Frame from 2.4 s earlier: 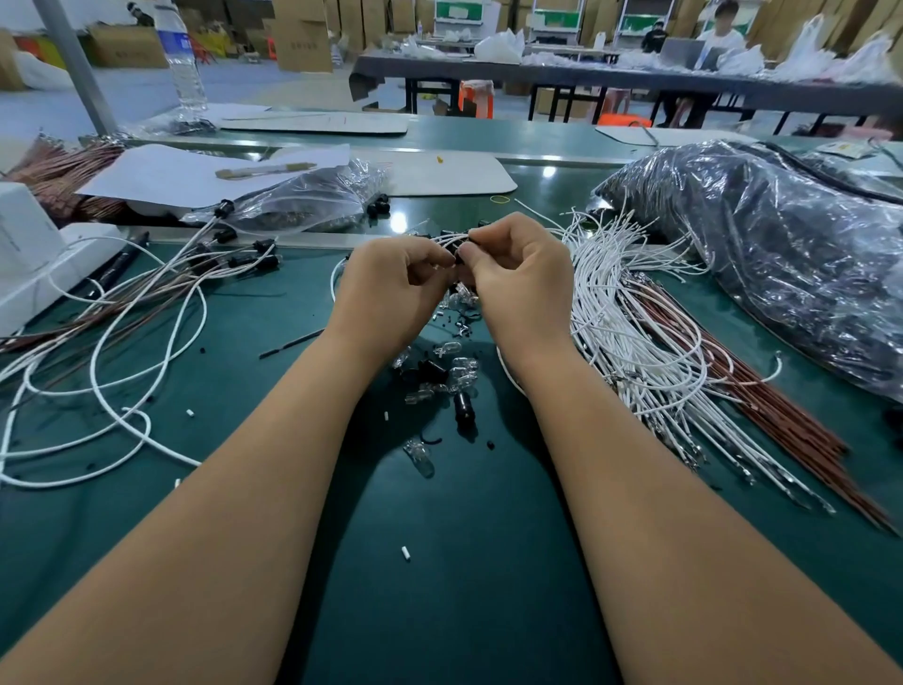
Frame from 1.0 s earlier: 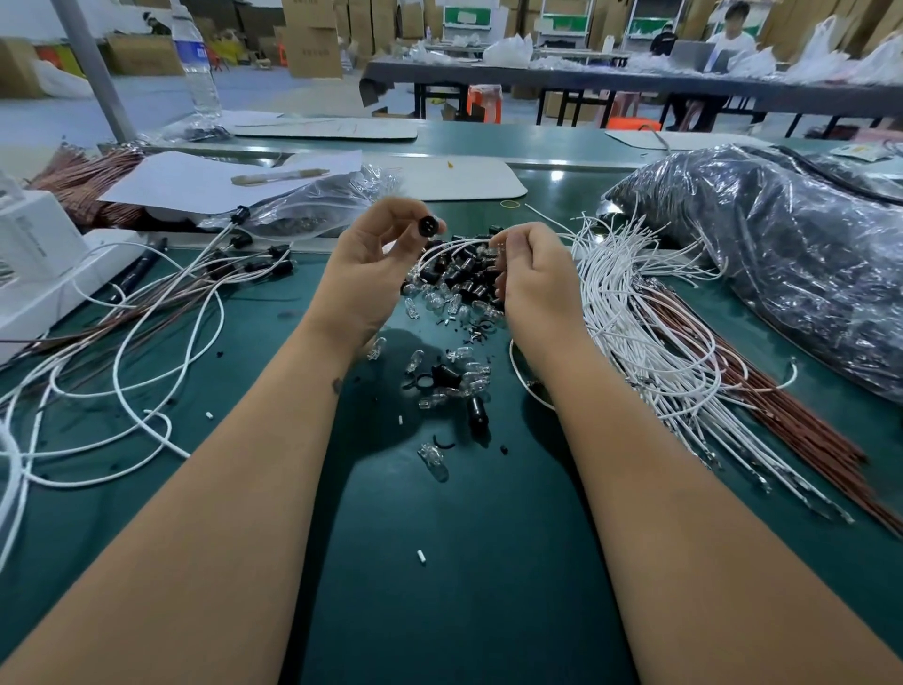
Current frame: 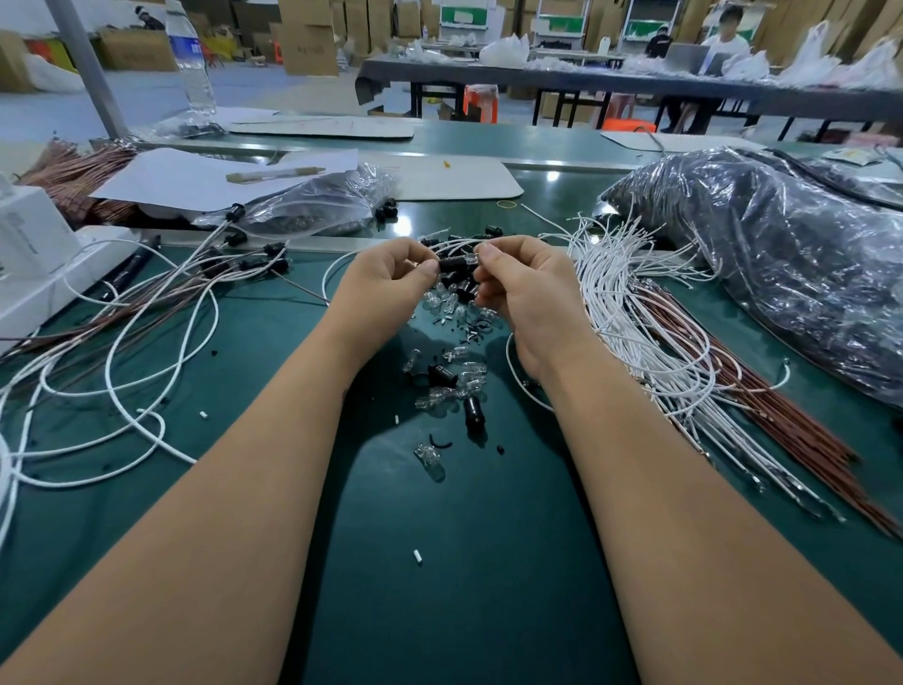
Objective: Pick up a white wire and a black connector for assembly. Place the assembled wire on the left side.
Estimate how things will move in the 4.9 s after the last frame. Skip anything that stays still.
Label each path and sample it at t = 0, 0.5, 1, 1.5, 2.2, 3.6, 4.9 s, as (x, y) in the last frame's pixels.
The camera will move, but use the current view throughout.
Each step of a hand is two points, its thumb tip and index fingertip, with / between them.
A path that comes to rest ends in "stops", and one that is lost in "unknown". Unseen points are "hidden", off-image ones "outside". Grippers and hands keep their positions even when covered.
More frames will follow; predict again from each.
black connector with white and brown wires: (451, 266) (455, 271) (453, 276) (452, 275) (528, 229) (271, 249) (271, 249)
left hand: (434, 261)/(440, 271) (439, 265)/(446, 274) (441, 274)/(439, 278) (443, 276)/(439, 280) (414, 281)/(415, 311) (402, 288)/(416, 267) (403, 259)/(366, 182)
right hand: (479, 252)/(474, 254) (476, 259)/(473, 261) (471, 273)/(469, 278) (469, 271)/(470, 279) (543, 228)/(553, 217) (560, 296)/(568, 286) (555, 240)/(546, 240)

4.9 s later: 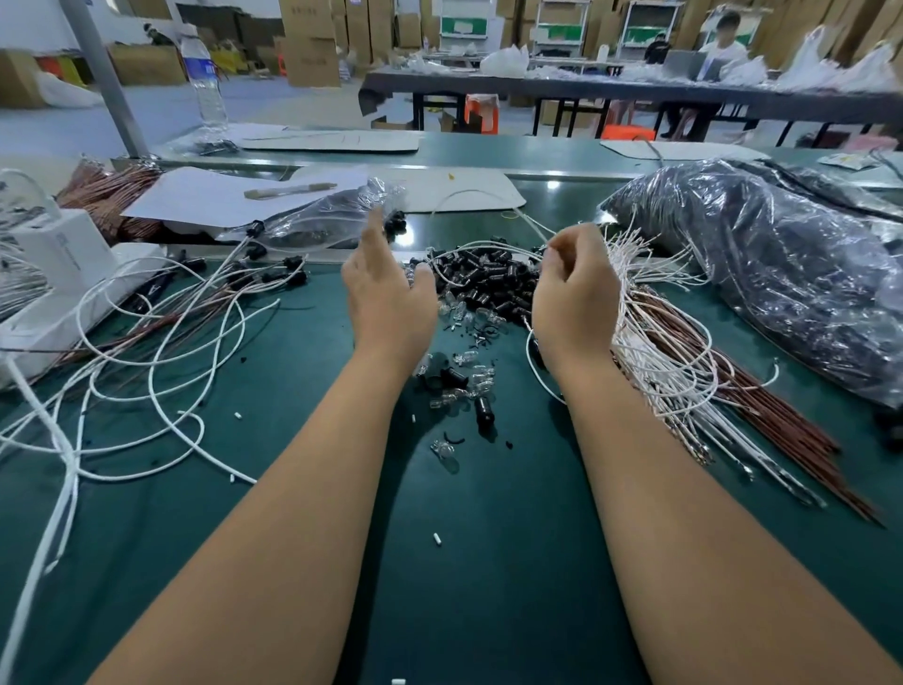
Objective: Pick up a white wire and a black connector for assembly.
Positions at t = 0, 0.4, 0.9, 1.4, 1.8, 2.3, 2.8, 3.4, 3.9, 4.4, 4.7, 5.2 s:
white wire: (494, 196) (510, 221) (490, 276) (470, 275) (484, 270) (488, 246) (513, 310) (483, 300) (484, 247) (487, 247) (485, 248) (478, 260)
black connector: hidden hidden hidden hidden hidden hidden (441, 283) (468, 280) (452, 264) (461, 268) (468, 270) (464, 263)
left hand: (415, 271)/(381, 201) (424, 245)/(449, 239) (467, 277)/(474, 284) (465, 277)/(467, 278) (468, 270)/(464, 275) (448, 264)/(453, 281) (430, 265)/(446, 288) (463, 284)/(463, 282) (440, 279)/(446, 264) (449, 279)/(456, 259) (455, 280)/(459, 261) (450, 267)/(451, 256)
right hand: (556, 252)/(548, 252) (588, 232)/(576, 235) (526, 267)/(519, 197) (483, 276)/(470, 266) (506, 271)/(493, 272) (527, 259)/(518, 262) (541, 313)/(530, 306) (477, 293)/(465, 275) (505, 249)/(494, 276) (485, 265)/(478, 289) (490, 264)/(495, 275) (494, 279)/(476, 251)

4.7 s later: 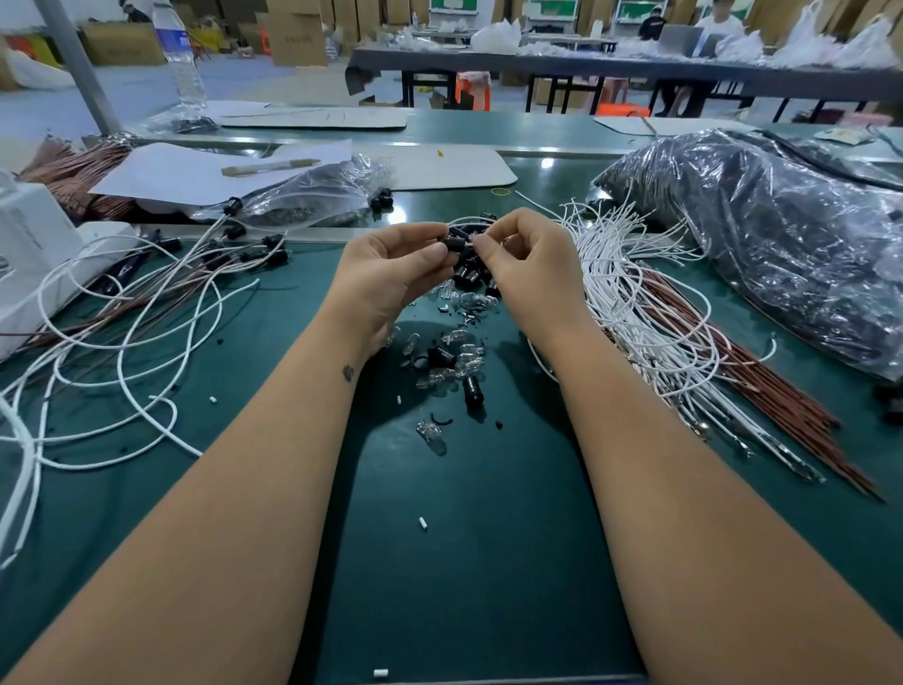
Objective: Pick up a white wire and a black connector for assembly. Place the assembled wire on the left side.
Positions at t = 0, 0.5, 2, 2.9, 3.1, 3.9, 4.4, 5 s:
white wire: (473, 220) (465, 233) (456, 225) (467, 222) (462, 222) (405, 219) (430, 224) (331, 272)
black connector: (456, 244) (451, 238) (443, 251) (456, 248) (461, 253) (500, 226) (476, 223) (455, 243)
left hand: (442, 255)/(445, 235) (436, 242)/(437, 230) (433, 239)/(440, 265) (446, 261)/(449, 244) (450, 268)/(450, 245) (311, 222)/(318, 218) (395, 215)/(414, 219) (449, 251)/(466, 225)
right hand: (479, 238)/(483, 249) (483, 254)/(464, 224) (476, 251)/(466, 239) (487, 245)/(478, 218) (486, 253)/(472, 215) (517, 233)/(506, 215) (497, 232)/(488, 216) (466, 250)/(457, 242)

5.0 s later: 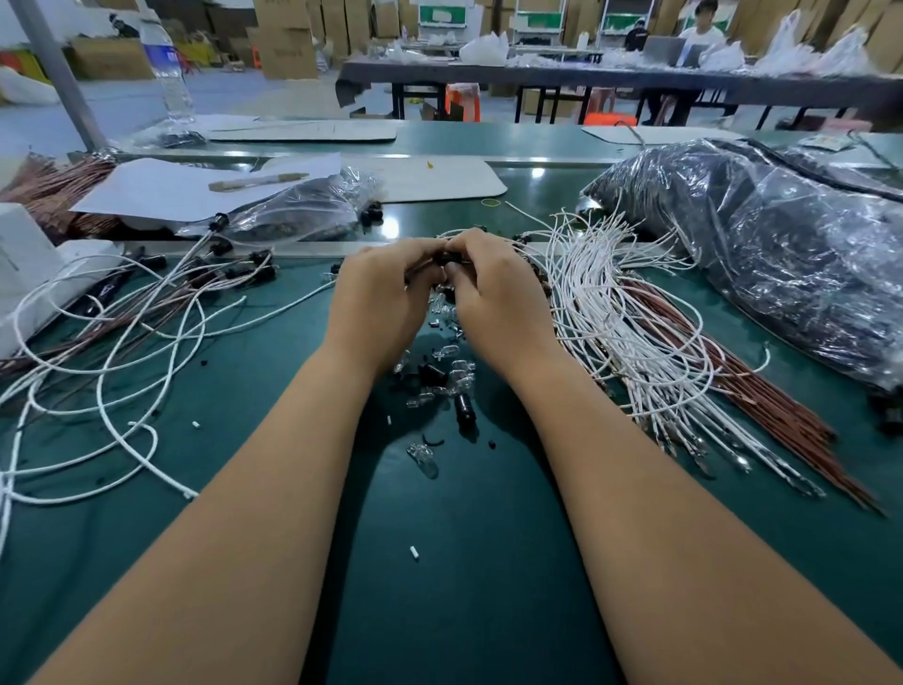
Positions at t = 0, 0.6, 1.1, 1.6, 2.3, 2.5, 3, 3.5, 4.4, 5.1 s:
white wire: (319, 288) (311, 292) (309, 296) (308, 297) (319, 303) (326, 307) (349, 315) (349, 316) (303, 307) (323, 307)
black connector: (444, 257) (441, 261) (447, 254) (446, 264) (462, 269) (484, 273) (493, 300) (492, 301) (394, 203) (442, 242)
brown wire: hidden hidden hidden hidden hidden hidden hidden hidden (626, 201) (533, 232)
left hand: (438, 265)/(455, 239) (419, 261)/(430, 268) (429, 255)/(433, 253) (434, 269)/(437, 262) (454, 273)/(455, 270) (464, 278)/(469, 280) (481, 296)/(483, 304) (479, 297)/(481, 305) (380, 218)/(377, 218) (425, 248)/(423, 252)
right hand: (456, 264)/(447, 256) (464, 262)/(457, 254) (471, 246)/(465, 252) (465, 254)/(461, 262) (472, 256)/(465, 254) (522, 232)/(504, 231) (666, 302)/(681, 297) (680, 291)/(671, 287) (581, 215)/(577, 207) (451, 256)/(448, 256)

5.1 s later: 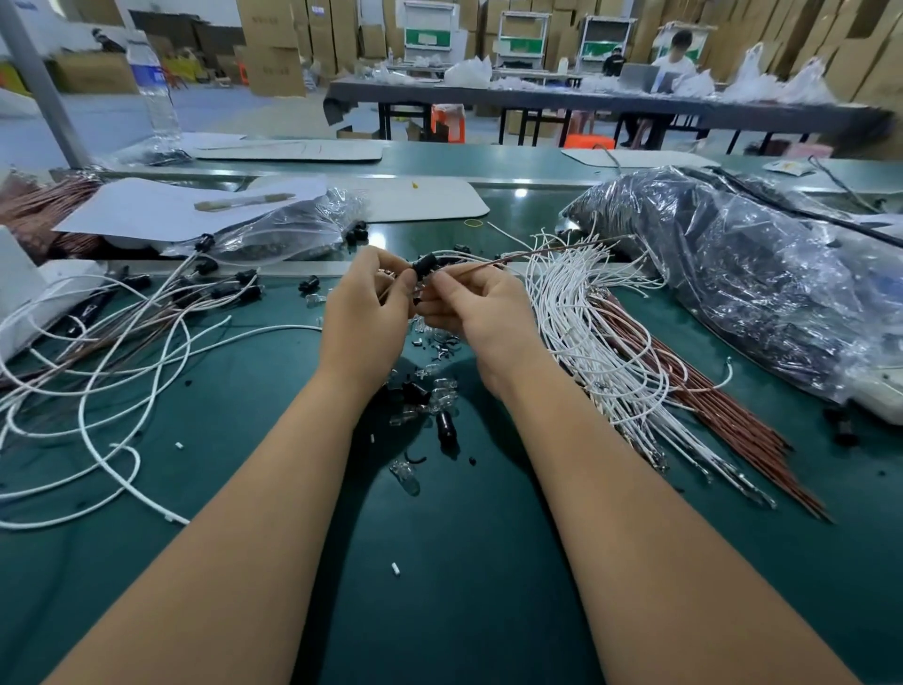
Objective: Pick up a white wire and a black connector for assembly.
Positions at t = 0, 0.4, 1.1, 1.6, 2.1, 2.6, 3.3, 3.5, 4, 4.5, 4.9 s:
white wire: (309, 328) (295, 326) (299, 327) (301, 329) (399, 271) (293, 325) stops
black connector: (425, 266) (435, 288) (429, 284) (427, 291) (461, 267) (446, 278) (430, 283) (430, 286) stops
brown wire: (511, 257) (525, 254) (531, 247) (499, 259) (413, 276) (390, 297) (375, 303) (377, 305) (285, 353) (284, 351) (282, 361)
left hand: (409, 271)/(407, 275) (403, 287)/(403, 288) (413, 287)/(413, 292) (424, 291)/(428, 286) (344, 296)/(344, 292) (402, 300)/(407, 298) (413, 288)/(413, 278) (414, 293)/(414, 286) (408, 303)/(414, 293) (407, 301)/(413, 300) (406, 295)/(412, 293)
right hand: (434, 279)/(431, 280) (499, 253)/(490, 258) (450, 272)/(443, 275) (432, 284)/(425, 283) (458, 270)/(452, 265) (441, 283)/(437, 274) (446, 279)/(445, 283) (450, 281)/(445, 284) (462, 281)/(456, 274) stops

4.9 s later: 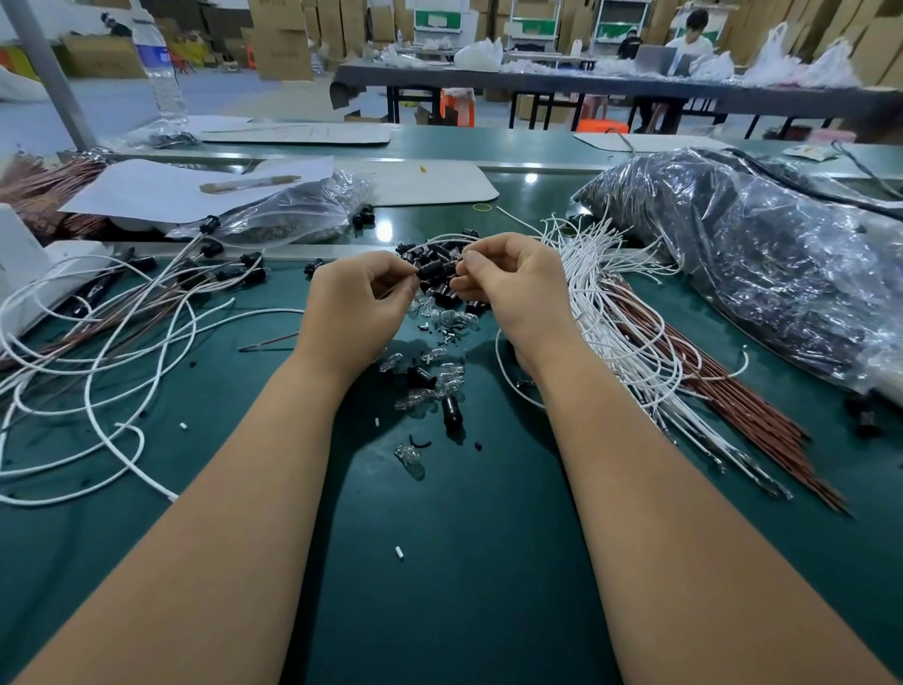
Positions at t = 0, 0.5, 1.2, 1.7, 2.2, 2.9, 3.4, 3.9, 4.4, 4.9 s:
white wire: (293, 311) (300, 314) (301, 320) (297, 319) (294, 317) (278, 306) (272, 307) (285, 304) stops
black connector: (433, 273) (437, 277) (441, 267) (429, 258) (423, 252) (398, 243) (377, 226) (426, 272) (428, 276) (431, 284)
brown wire: (285, 343) (297, 348) (277, 369) (280, 363) (277, 360) (275, 329) (270, 324) (283, 346) stops
small clear bulb: hidden hidden hidden hidden hidden hidden hidden (449, 262) (446, 272) (448, 282)
left hand: (412, 278)/(418, 275) (425, 290)/(424, 284) (427, 280)/(432, 286) (417, 264)/(414, 277) (401, 269)/(415, 269) (398, 249)/(410, 247) (383, 236)/(395, 236) (406, 275)/(416, 287) (409, 276)/(418, 288) (417, 282)/(419, 296)
right hand: (469, 259)/(464, 258) (474, 260)/(466, 257) (466, 259)/(456, 259) (439, 268)/(436, 270) (469, 250)/(459, 256) (453, 287)/(442, 278) (437, 272)/(445, 273) (462, 259)/(455, 259) (453, 270)/(448, 270) (450, 281)/(447, 279)

